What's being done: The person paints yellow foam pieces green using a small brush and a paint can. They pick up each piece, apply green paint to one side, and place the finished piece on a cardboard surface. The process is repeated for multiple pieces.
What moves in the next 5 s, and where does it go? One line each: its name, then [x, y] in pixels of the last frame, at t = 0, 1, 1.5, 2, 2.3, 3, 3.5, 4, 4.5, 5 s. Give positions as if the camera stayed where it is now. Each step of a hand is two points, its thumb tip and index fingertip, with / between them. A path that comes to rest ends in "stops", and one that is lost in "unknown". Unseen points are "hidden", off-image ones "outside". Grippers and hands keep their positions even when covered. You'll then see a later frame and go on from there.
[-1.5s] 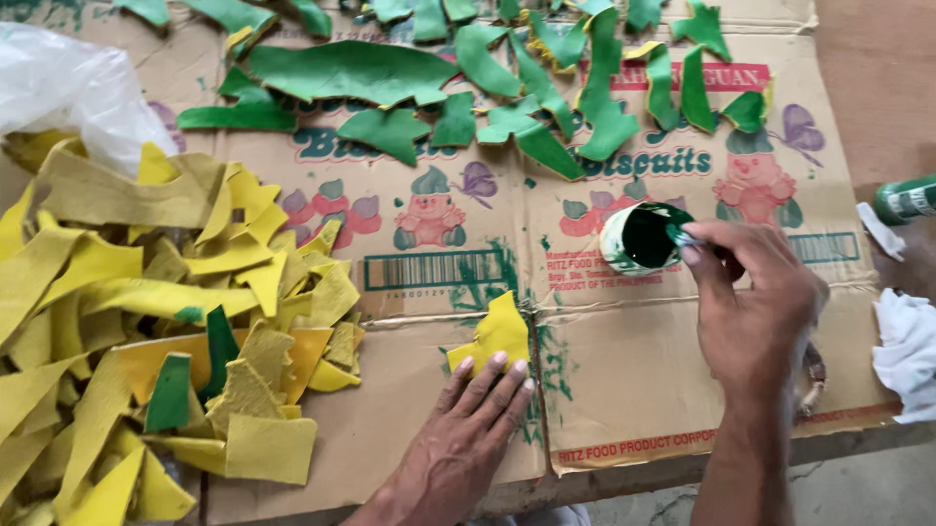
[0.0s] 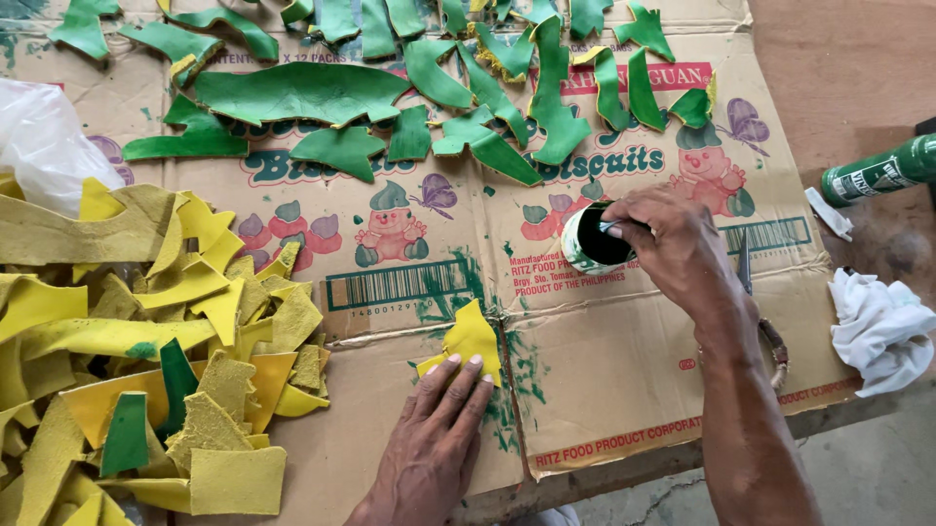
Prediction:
green paint can: [595, 238] [599, 303] stops
small paint dauber: [608, 228] [617, 299] [540, 370] [615, 295] [623, 294] [469, 326] [476, 335] [461, 322] [477, 309] [468, 345]
L-shaped foam piece: [468, 340] [465, 342] [469, 345] [473, 344] [471, 344] [472, 357] [467, 351] [461, 356] [471, 351] [465, 359]
left hand: [475, 428]/[484, 383] [472, 431]/[483, 379] [469, 435]/[479, 382] [470, 437]/[479, 383] [465, 439]/[478, 383] [467, 434]/[466, 379] [455, 435]/[460, 377] [457, 434]/[460, 375] [458, 438]/[461, 377] [452, 425]/[454, 380]
right hand: [613, 228]/[611, 209] [623, 301]/[618, 282] [548, 366]/[544, 350] [627, 297]/[615, 278] [631, 295]/[622, 283] [484, 326]/[468, 313] [490, 342]/[483, 326] [477, 328]/[471, 320] [486, 313]/[482, 303] [481, 342]/[470, 331]

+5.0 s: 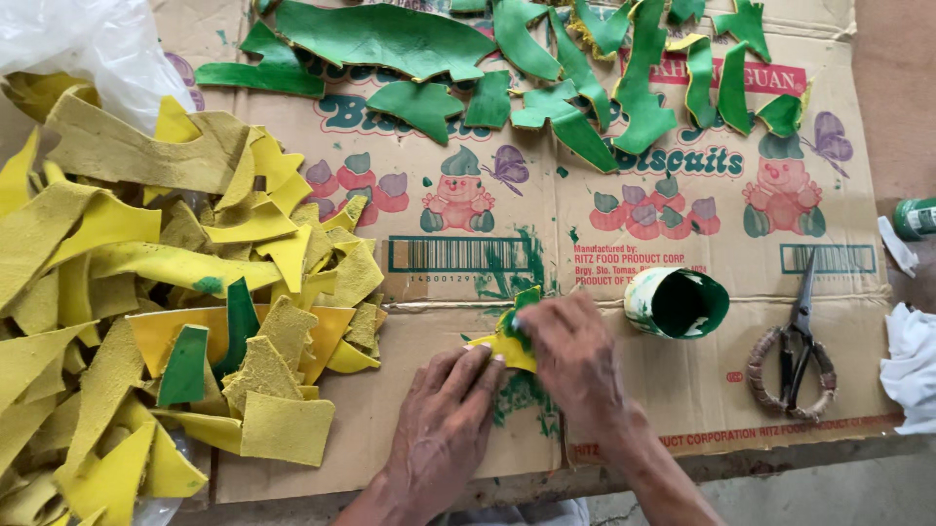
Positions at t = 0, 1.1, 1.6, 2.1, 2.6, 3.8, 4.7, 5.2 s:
small paint dauber: [516, 323] [496, 352] [503, 339] [508, 360] [492, 357] [489, 356] [510, 371] [502, 359]
L-shaped foam piece: [512, 338] [512, 334] [501, 341] [513, 331] [502, 331] [485, 350] [503, 337] [499, 339]
left hand: [491, 401]/[499, 357] [475, 379]/[479, 358] [474, 380]/[478, 357] [474, 377]/[475, 354] [473, 376]/[447, 334] [462, 347]/[466, 334] [458, 346]/[465, 330] [454, 341]/[461, 335]
right hand: [528, 322]/[521, 310] [529, 357]/[511, 340] [521, 344]/[513, 330] [525, 358]/[511, 343] [510, 359]/[492, 341] [518, 368]/[486, 351] [537, 369]/[508, 352] [529, 369]/[501, 351]

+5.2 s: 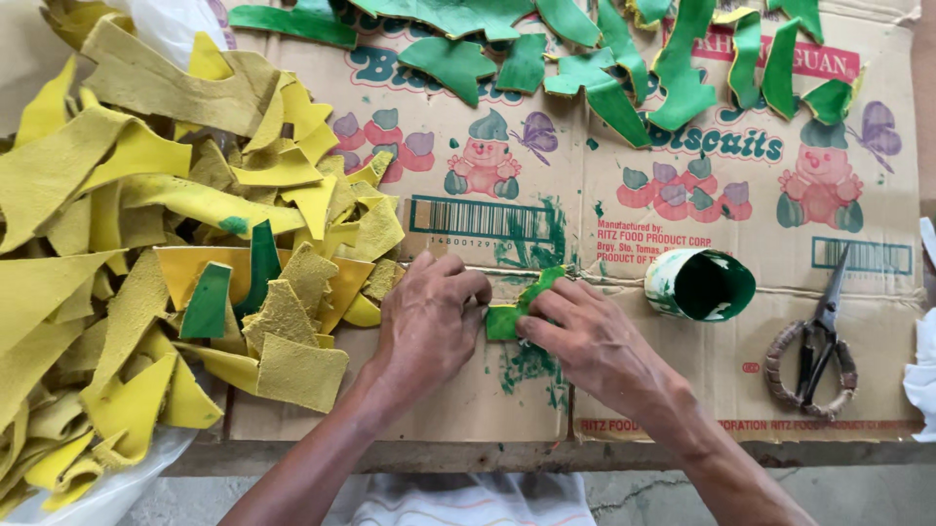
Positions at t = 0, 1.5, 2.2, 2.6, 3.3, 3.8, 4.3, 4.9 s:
small paint dauber: [521, 330] [568, 358] [567, 349] [560, 321] [572, 372] [546, 310] [569, 271] [543, 281]
L-shaped foam piece: [519, 310] [542, 305] [538, 309] [536, 309] [539, 311] [531, 313] [538, 312] [533, 321]
left hand: [474, 308]/[481, 303] [482, 315]/[521, 292] [483, 309]/[519, 295] [473, 308]/[520, 289] [489, 303]/[520, 294] [473, 312]/[522, 289] [479, 317]/[518, 295] [485, 312]/[513, 298]
right hand: [547, 342]/[520, 321] [584, 355]/[571, 339] [571, 344]/[568, 329] [569, 326]/[560, 311] [585, 369]/[575, 354] [553, 312]/[546, 297] [571, 279]/[574, 260] [550, 287]/[548, 272]

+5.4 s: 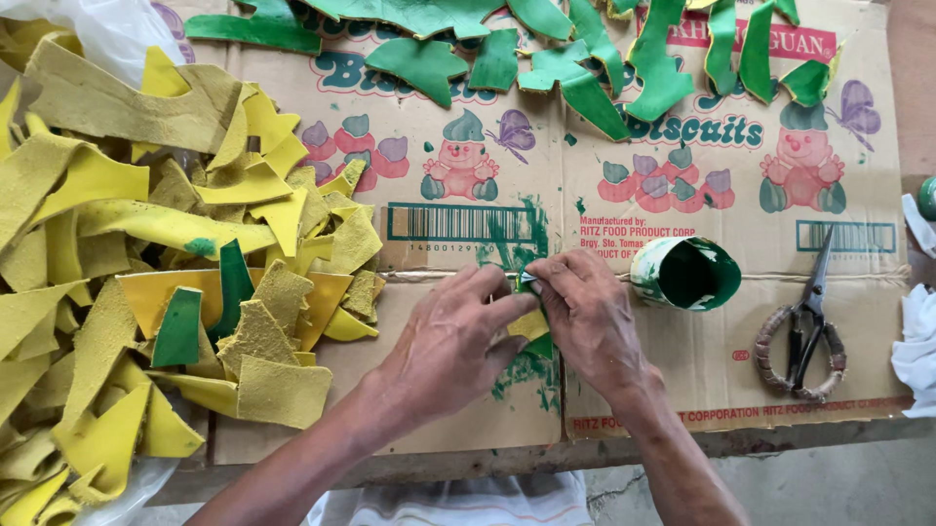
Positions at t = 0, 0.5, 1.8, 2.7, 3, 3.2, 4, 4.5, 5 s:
small paint dauber: [528, 279] [528, 280] [522, 310] [521, 340] [519, 345] [538, 323] [519, 359] [483, 335] [492, 350]
L-shaped foam piece: [531, 327] [525, 326] [509, 324] [513, 319] [512, 319] [516, 323] [514, 317] [515, 299] [513, 312]
left hand: [518, 350]/[530, 309] [490, 356]/[502, 311] [450, 327]/[531, 272] [456, 316]/[535, 265] [457, 316]/[533, 272] [462, 318]/[537, 273] [460, 311]/[535, 274] [468, 314]/[537, 273] [459, 321]/[536, 275]
right hand: [536, 286]/[531, 266] [537, 289]/[530, 268] [536, 320]/[520, 297] [544, 350]/[521, 326] [546, 360]/[522, 334] [550, 330]/[538, 313] [535, 358]/[522, 337] [525, 361]/[493, 332] [523, 356]/[491, 334]

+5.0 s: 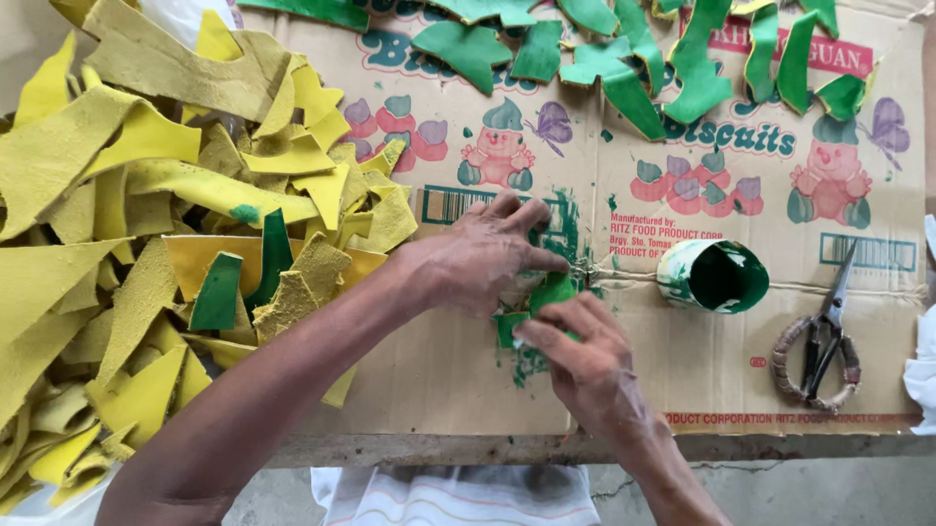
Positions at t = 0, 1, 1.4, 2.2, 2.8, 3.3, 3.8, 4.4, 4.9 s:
small paint dauber: [518, 340] [569, 367] [533, 326] [571, 291] [562, 319] [581, 377] [545, 335] [534, 377] [566, 345]
left hand: [483, 309]/[565, 269] [490, 296]/[568, 267] [484, 298]/[563, 265] [493, 311]/[564, 266] [479, 301]/[563, 270] [486, 302]/[564, 266] [492, 299]/[563, 266] [491, 294]/[560, 267] [505, 295]/[565, 268]
right hand: [547, 349]/[518, 324] [598, 380]/[569, 364] [567, 344]/[541, 317] [584, 296]/[576, 278] [579, 323]/[566, 304] [592, 379]/[582, 359] [563, 342]/[549, 321] [558, 376]/[542, 355] [577, 346]/[566, 333]

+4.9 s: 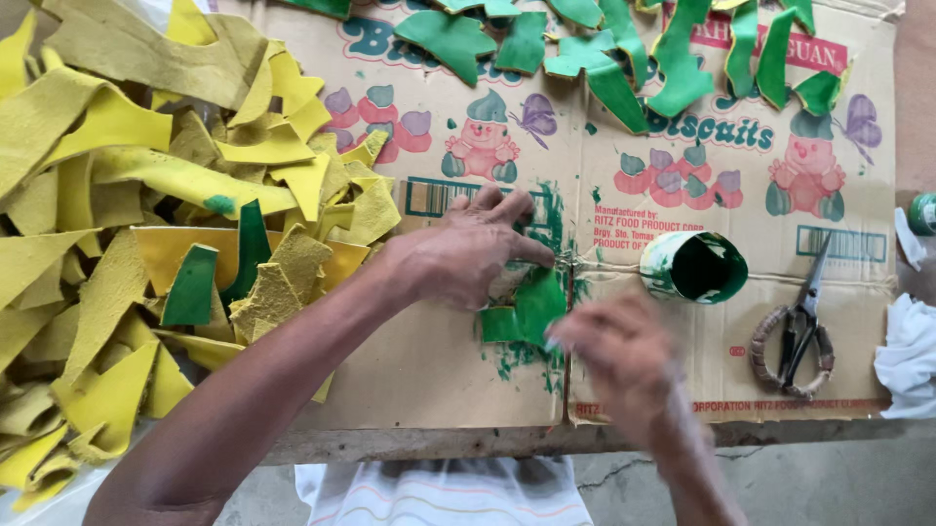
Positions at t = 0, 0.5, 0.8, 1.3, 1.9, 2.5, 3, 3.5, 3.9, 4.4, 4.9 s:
small paint dauber: [553, 342] [571, 414] [576, 367] [581, 350] hidden hidden [581, 336] [576, 335] stops
L-shaped foam piece: [529, 310] [536, 307] [533, 317] [528, 306] [605, 187] [802, 143] [783, 158] stops
long yellow foam scrap: [364, 149] [364, 149] [364, 149] [364, 149] [364, 149] hidden hidden [354, 143] [346, 166] [350, 162] [469, 269]
left hand: [492, 293]/[552, 265] [480, 284]/[570, 253] [521, 365]/[544, 270] [523, 340]/[551, 287] [629, 220]/[646, 167] [819, 135]/[884, 94] [682, 146]/[755, 75] [386, 242]/[376, 158] [368, 213]/[361, 133] [322, 148]/[366, 104] [493, 202]/[467, 196]
right hand: [564, 343]/[553, 330] [603, 422]/[577, 402] [574, 363]/[585, 349] [572, 344]/[592, 334] [549, 357]/[552, 341] [591, 337]/[603, 322] [580, 348]/[597, 329] [580, 344]/[589, 327] [570, 343]/[580, 330] stops

